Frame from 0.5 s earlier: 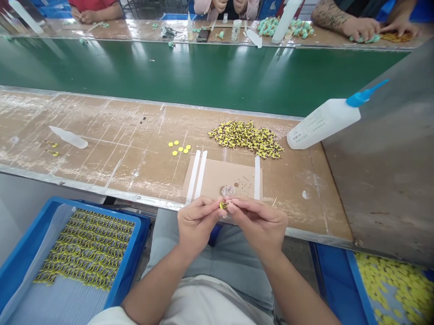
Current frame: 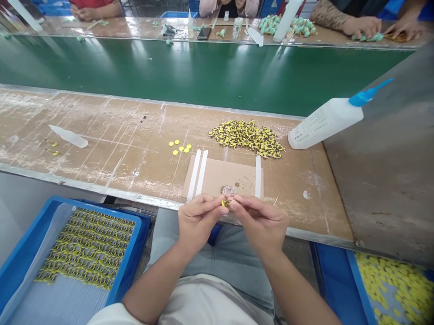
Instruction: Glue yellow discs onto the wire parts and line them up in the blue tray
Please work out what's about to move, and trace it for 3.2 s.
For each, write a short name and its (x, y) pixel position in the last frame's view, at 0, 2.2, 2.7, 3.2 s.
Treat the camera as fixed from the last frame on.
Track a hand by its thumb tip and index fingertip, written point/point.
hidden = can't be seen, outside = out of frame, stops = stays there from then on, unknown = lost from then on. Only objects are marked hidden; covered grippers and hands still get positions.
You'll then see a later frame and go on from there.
yellow disc with attached wire part: (224, 203) (54, 288) (51, 287) hidden
left hand: (227, 209)/(224, 197) (48, 288)/(52, 289) (42, 290)/(47, 291) (64, 240)/(62, 233)

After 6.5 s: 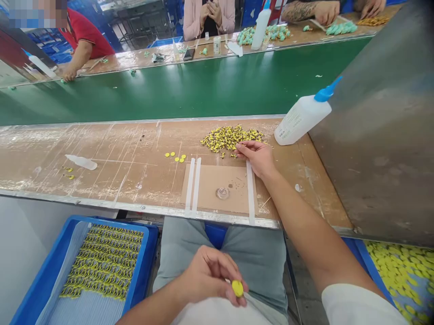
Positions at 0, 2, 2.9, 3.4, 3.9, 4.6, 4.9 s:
yellow disc: (237, 288) (242, 315) (187, 189) (188, 189) (187, 188) (188, 188) (194, 197)
yellow and black wire part: hidden (230, 182) (224, 188) (224, 188) (225, 186) (224, 186) (227, 191)
left hand: (235, 310)/(238, 287) (230, 318)/(240, 298) (188, 190)/(187, 186) (189, 190)/(187, 186) (188, 189)/(187, 185) (189, 191)/(187, 185) (193, 197)/(194, 193)
right hand: (237, 146)/(240, 144) (230, 183)/(233, 178) (228, 188)/(228, 185) (227, 188)/(227, 186) (231, 189)/(226, 183) (230, 189)/(226, 185) (230, 191)/(232, 186)

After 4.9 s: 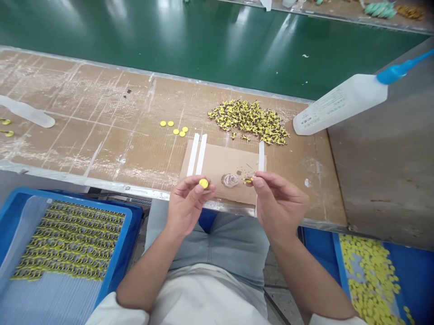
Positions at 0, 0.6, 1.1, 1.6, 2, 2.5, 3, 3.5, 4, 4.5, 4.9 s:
yellow disc: (203, 183) (217, 195) (218, 199) (219, 199) (219, 199) (219, 199) (221, 201) (220, 201) (218, 201) stops
yellow and black wire part: (248, 181) (229, 193) (229, 197) (226, 199) (226, 198) (225, 199) (226, 201) (225, 201) (221, 199) (219, 197) (218, 195)
left hand: (203, 184)/(202, 178) (218, 199)/(215, 188) (219, 203)/(217, 190) (220, 204)/(217, 190) (221, 203)/(218, 190) (221, 203)/(218, 191) (224, 206)/(219, 192) (224, 206)/(219, 193) (221, 207)/(218, 193) stops
right hand: (254, 180)/(257, 175) (236, 193)/(240, 187) (235, 197)/(239, 192) (233, 201)/(238, 196) (232, 201)/(236, 196) (233, 200)/(236, 198) (233, 202)/(237, 199) (231, 201)/(234, 199) (226, 201)/(229, 198) stops

